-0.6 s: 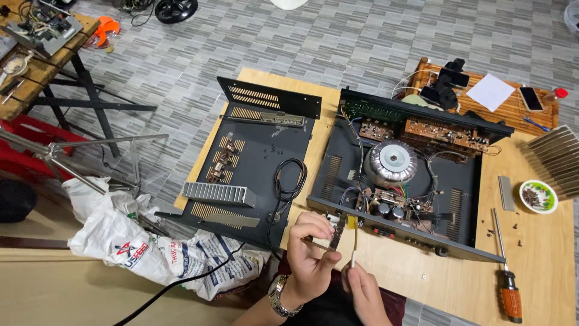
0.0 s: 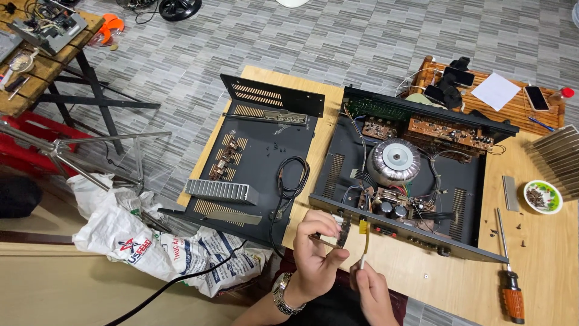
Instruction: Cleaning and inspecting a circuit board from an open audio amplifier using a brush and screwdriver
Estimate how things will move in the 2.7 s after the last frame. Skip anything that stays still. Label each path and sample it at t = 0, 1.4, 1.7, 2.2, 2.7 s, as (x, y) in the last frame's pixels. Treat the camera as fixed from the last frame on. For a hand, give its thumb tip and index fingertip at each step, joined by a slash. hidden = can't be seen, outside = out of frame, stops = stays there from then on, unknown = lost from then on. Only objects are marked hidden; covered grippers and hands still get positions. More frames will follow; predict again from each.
toothbrush with yellow bristles: (366, 247) (360, 244) (370, 236) (380, 232) (375, 239)
left hand: (345, 254)/(332, 234) (359, 247)/(347, 230) (358, 246)/(343, 230) (348, 245)/(338, 229) (348, 238)/(337, 225)
right hand: (360, 269)/(354, 284) (368, 266)/(356, 289) (374, 262)/(364, 285) (379, 260)/(369, 279) (373, 266)/(365, 286)

